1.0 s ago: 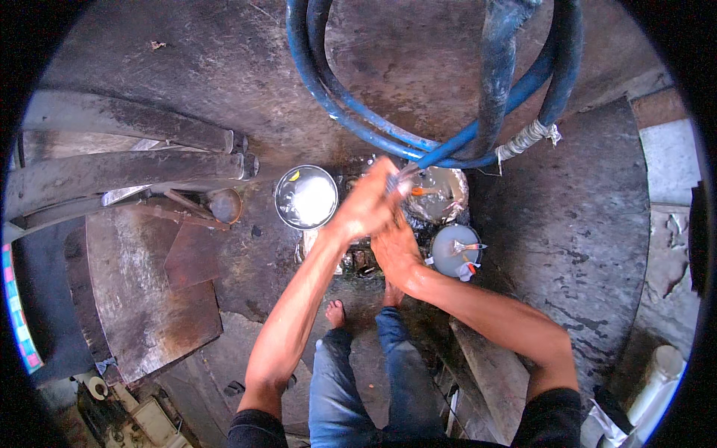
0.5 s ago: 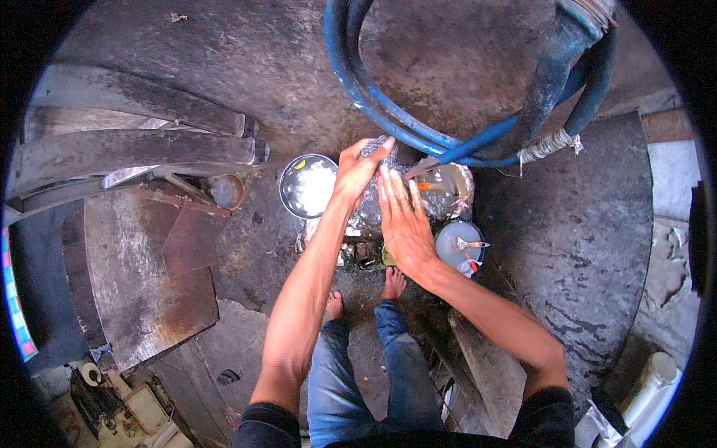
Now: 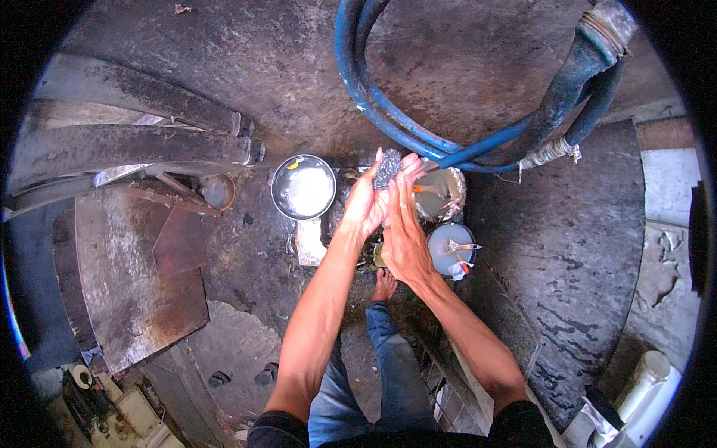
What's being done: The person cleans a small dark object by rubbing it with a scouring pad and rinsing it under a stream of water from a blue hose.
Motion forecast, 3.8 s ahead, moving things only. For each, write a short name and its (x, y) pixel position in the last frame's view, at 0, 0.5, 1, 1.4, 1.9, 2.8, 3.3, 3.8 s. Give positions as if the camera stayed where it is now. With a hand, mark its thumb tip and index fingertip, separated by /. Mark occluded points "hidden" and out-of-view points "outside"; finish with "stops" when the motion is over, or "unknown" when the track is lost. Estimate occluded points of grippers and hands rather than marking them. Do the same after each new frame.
steel wool scouring pad: (387, 169) (381, 173) (395, 180) (442, 218) (629, 388) (634, 393) stops
left hand: (378, 154)/(409, 157) (381, 166)/(396, 162) (394, 154)/(420, 161) (406, 159)/(414, 153) (374, 139)/(373, 137) unknown
right hand: (393, 223)/(396, 186) (381, 168)/(383, 156) (405, 175)/(414, 171) (444, 215)/(449, 206) unknown

